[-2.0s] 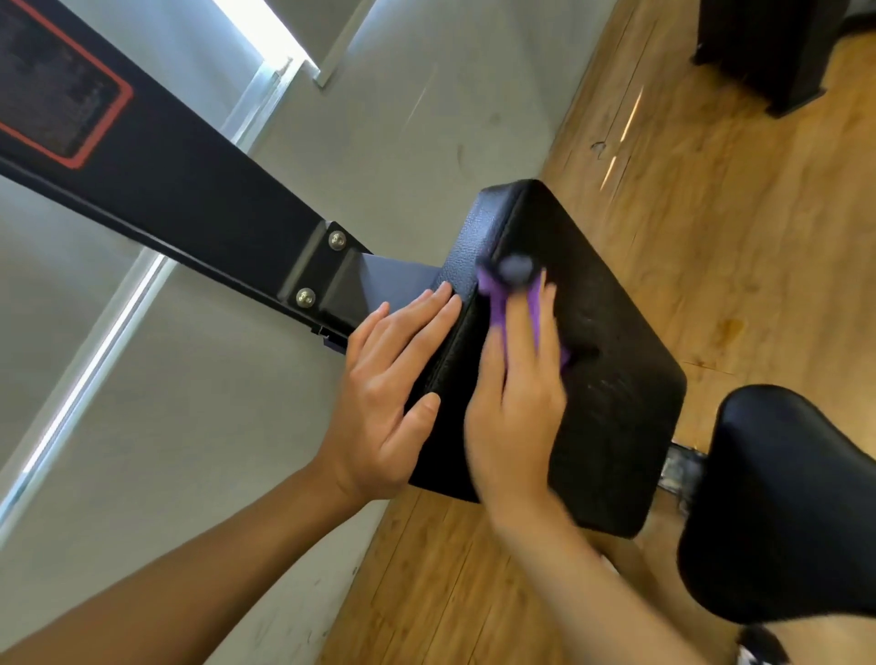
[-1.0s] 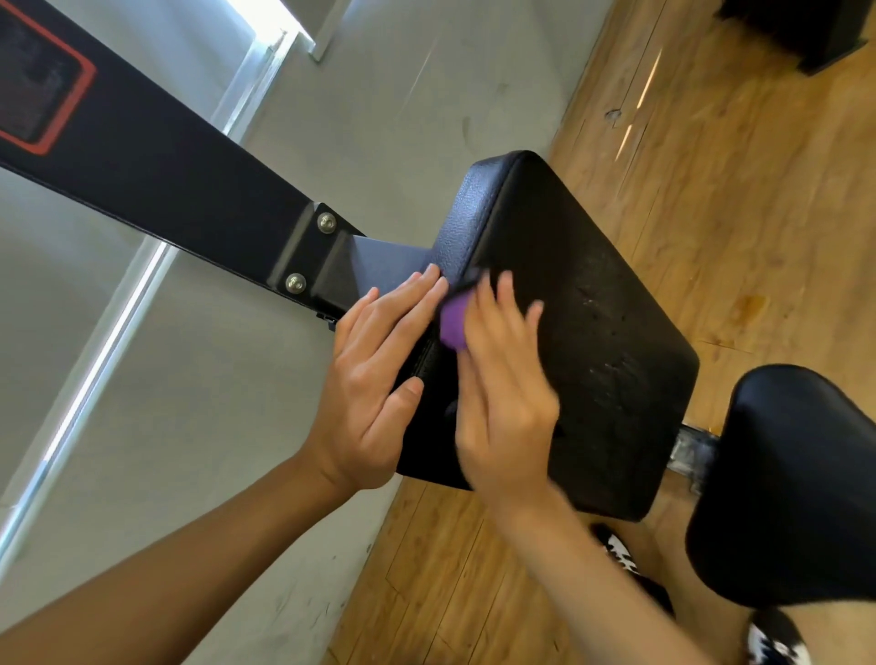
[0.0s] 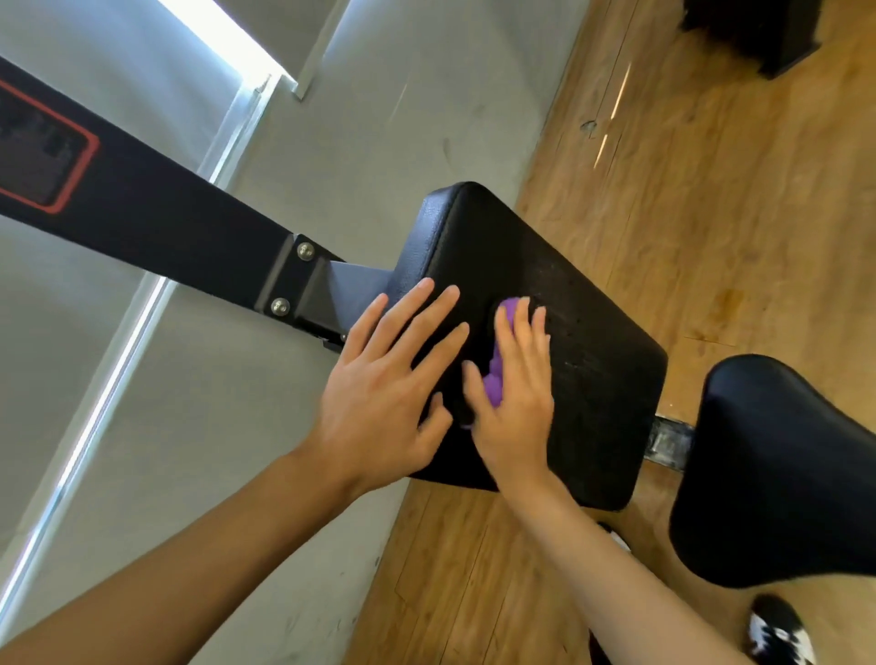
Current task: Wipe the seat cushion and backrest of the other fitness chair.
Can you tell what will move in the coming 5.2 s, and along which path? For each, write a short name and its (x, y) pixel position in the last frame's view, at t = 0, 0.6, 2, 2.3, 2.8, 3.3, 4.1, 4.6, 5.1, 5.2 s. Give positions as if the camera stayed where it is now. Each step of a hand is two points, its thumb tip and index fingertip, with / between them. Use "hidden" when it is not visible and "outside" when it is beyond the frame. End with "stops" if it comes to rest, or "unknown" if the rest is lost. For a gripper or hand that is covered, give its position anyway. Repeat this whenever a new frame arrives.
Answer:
purple cleaning cloth with black trim: (502, 354) (502, 349) (530, 270) (503, 364) (501, 343) (514, 322) (503, 415) (516, 380) (533, 369) (518, 415)
left hand: (443, 390)/(459, 325) (445, 374)/(454, 322) (446, 375)/(452, 321) (447, 372)/(449, 319) (447, 371)/(451, 320) (445, 370)/(452, 319) (446, 376)/(452, 325) stops
right hand: (469, 352)/(503, 307) (483, 355)/(507, 316) (513, 260)/(542, 233) (481, 345)/(512, 306) (484, 337)/(510, 294) (504, 319)/(524, 276) (492, 418)/(525, 373) (505, 386)/(538, 349) (529, 367)/(556, 333) (508, 418)/(539, 378)

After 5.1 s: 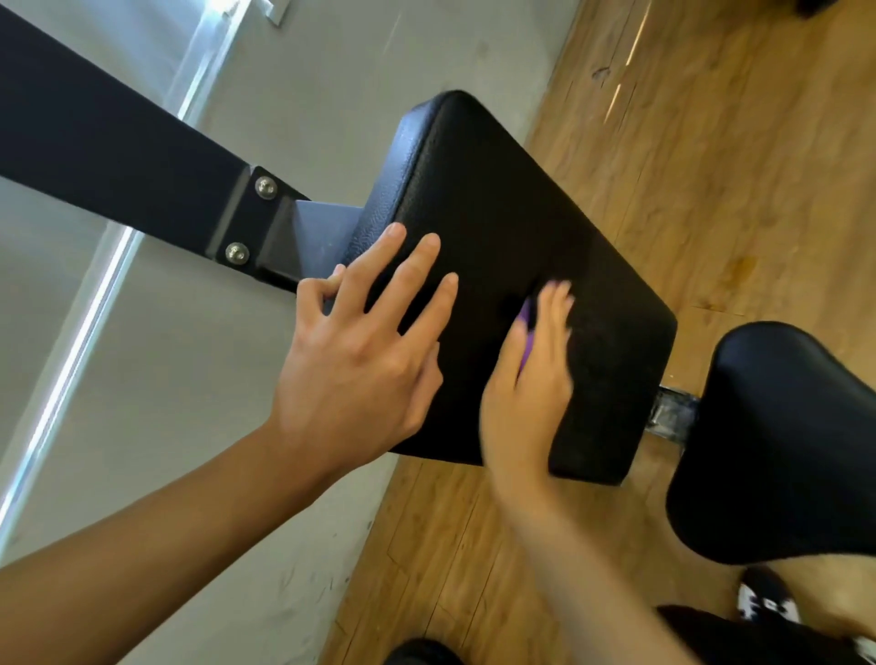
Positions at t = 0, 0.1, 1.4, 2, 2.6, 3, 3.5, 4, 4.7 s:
purple cleaning cloth with black trim: (530, 329) (511, 382) (523, 230) (445, 392) (489, 304) (510, 392) (589, 264) (588, 280) (615, 267)
left hand: (431, 334)/(435, 273) (432, 333)/(435, 272) (430, 333)/(428, 267) (431, 316)/(427, 262) (419, 322)/(425, 257) (414, 330)/(422, 258) (430, 337)/(433, 256) (548, 343)/(555, 254) (553, 359)/(572, 271)
right hand: (525, 326)/(559, 287) (499, 384)/(536, 339) (504, 222)/(542, 187) (431, 384)/(463, 334) (476, 290)/(496, 244) (500, 393)/(525, 347) (582, 264)/(610, 236) (570, 276)/(606, 246) (605, 266)/(602, 254)

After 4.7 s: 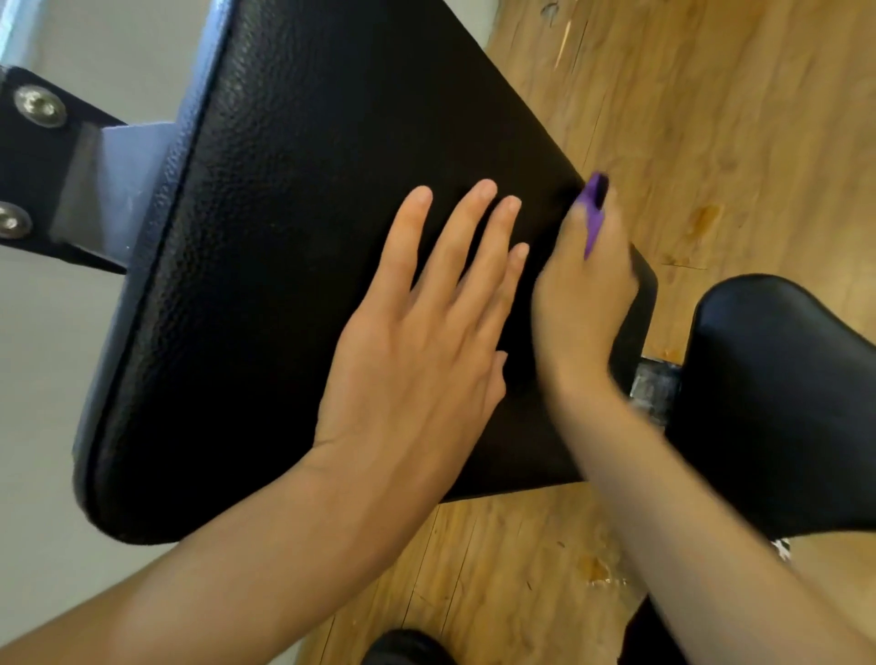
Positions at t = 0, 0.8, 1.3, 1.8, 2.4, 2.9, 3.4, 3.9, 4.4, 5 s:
purple cleaning cloth with black trim: (593, 215) (595, 231) (615, 221) (628, 240) (602, 317) (595, 303) (583, 244) (572, 372) (601, 426) (588, 413)
left hand: (521, 353)/(541, 218) (532, 346)/(554, 214) (531, 349)/(556, 223) (538, 347)/(559, 222) (545, 349)/(577, 230) (550, 352)/(587, 247) (553, 351)/(588, 248) (545, 352)/(562, 253) (602, 365)/(630, 275) (603, 365)/(630, 276)
right hand: (581, 214)/(574, 199) (595, 224)/(613, 194) (623, 212)/(621, 202) (632, 227)/(619, 215) (602, 297)/(627, 271) (610, 274)/(633, 243) (589, 235)/(613, 202) (573, 360)/(605, 320) (575, 432)/(625, 389) (582, 421)/(610, 379)

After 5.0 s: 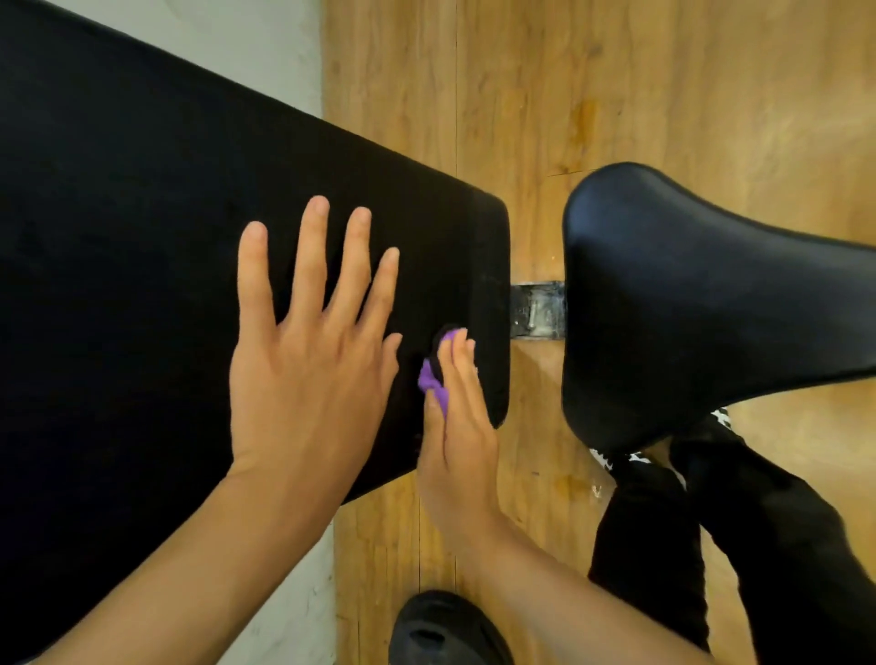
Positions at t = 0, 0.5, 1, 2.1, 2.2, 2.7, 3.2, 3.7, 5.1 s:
purple cleaning cloth with black trim: (438, 378) (456, 386) (456, 396) (454, 392) (457, 394) (492, 200) (495, 195) (502, 215) (509, 258)
left hand: (406, 333)/(396, 223) (409, 333)/(406, 225) (415, 333)/(418, 232) (434, 340)/(436, 267) (457, 325)/(455, 252) (464, 331)/(464, 246) (466, 329)/(467, 242) (469, 330)/(473, 247) (470, 337)/(483, 253)
right hand: (433, 389)/(453, 334) (456, 390)/(474, 334) (453, 400)/(470, 340) (449, 386)/(457, 329) (451, 388)/(462, 332) (500, 185)/(509, 161) (502, 178)/(486, 173) (509, 203)/(497, 198) (514, 255)/(515, 231)

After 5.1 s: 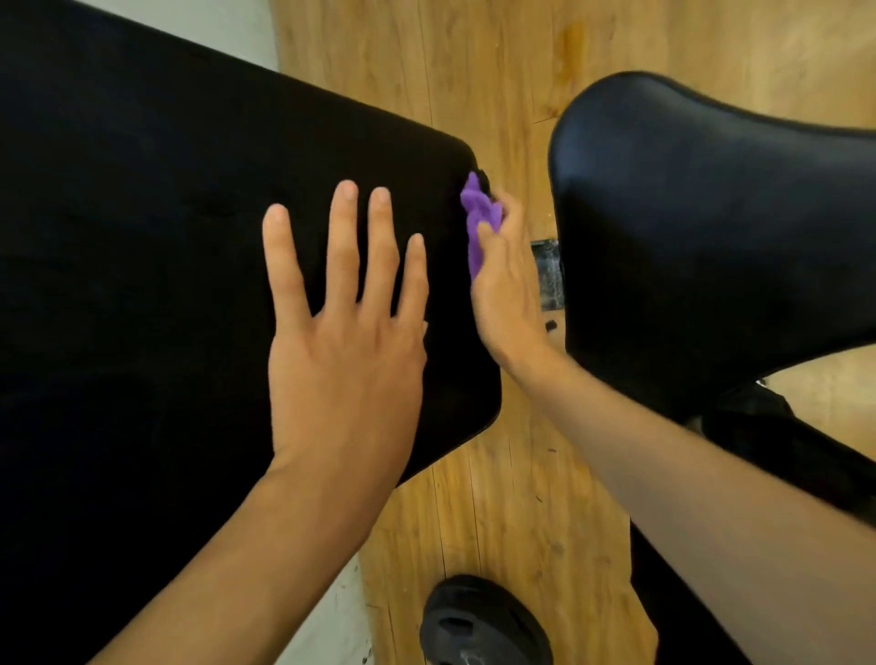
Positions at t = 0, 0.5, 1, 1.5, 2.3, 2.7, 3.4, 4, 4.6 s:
purple cleaning cloth with black trim: (479, 217) (462, 118) (469, 179) (492, 301) (483, 220) (469, 172) (493, 311) (470, 279) (446, 250)
left hand: (430, 324)/(428, 209) (433, 317)/(433, 201) (438, 317)/(433, 205) (439, 315)/(435, 204) (447, 314)/(438, 208) (442, 312)/(424, 200) (433, 308)/(418, 199) (444, 300)/(418, 206) outside
right hand: (484, 211)/(484, 181) (460, 125)/(459, 102) (459, 163)/(462, 148) (484, 300)/(494, 256) (479, 196)/(500, 152) (454, 172)/(474, 115) (487, 317)/(495, 268) (462, 297)/(484, 232) (429, 246)/(456, 192)

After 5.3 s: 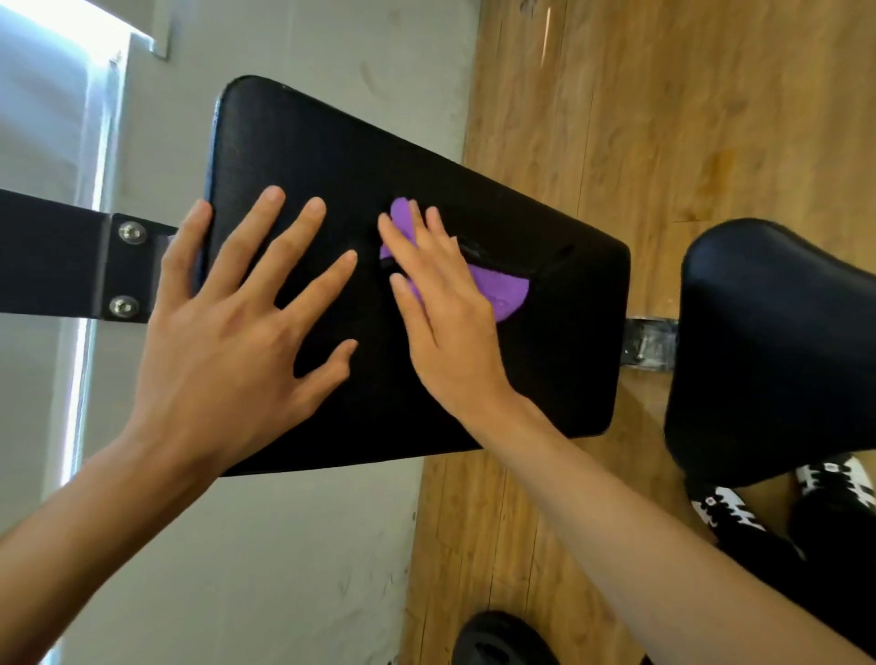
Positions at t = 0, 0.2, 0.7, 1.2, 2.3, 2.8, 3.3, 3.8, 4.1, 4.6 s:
purple cleaning cloth with black trim: (445, 267) (592, 293) (559, 346) (543, 238) (318, 396) (320, 297) (571, 219) (512, 304) (494, 307) (618, 611)
left hand: (342, 331)/(331, 245) (344, 332)/(331, 247) (340, 321)/(326, 249) (342, 329)/(329, 250) (161, 281)/(202, 207) (233, 301)/(211, 207) (247, 311)/(214, 204) (239, 308)/(210, 202) (251, 301)/(210, 216) outside/(238, 417)
right hand: (404, 276)/(396, 216) (576, 310)/(585, 270) (545, 357)/(550, 309) (534, 263)/(543, 216) (299, 416)/(259, 367) (314, 325)/(295, 257) (564, 240)/(576, 214) (503, 330)/(507, 284) (469, 310)/(475, 263) outside/(509, 494)

